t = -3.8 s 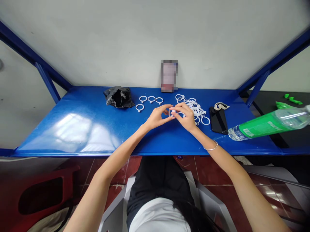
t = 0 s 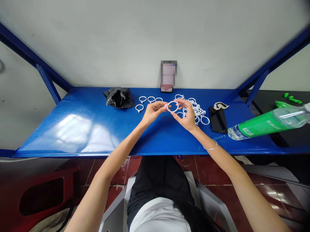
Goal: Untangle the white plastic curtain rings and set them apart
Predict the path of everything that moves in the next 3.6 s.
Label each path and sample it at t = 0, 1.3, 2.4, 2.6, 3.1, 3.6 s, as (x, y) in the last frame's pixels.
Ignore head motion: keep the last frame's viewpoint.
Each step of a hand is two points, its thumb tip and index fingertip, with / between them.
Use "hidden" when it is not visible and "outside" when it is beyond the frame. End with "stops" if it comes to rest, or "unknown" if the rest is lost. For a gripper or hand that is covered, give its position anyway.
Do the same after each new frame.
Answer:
left hand: (169, 107)/(169, 105) (172, 113)/(171, 103) (174, 115)/(172, 106) (174, 115)/(172, 106) (171, 112)/(171, 102) (170, 112)/(171, 102)
right hand: (171, 112)/(176, 101) (172, 112)/(170, 104) (174, 109)/(173, 110) (174, 109)/(174, 111) (173, 109)/(173, 106) (173, 109)/(172, 108)

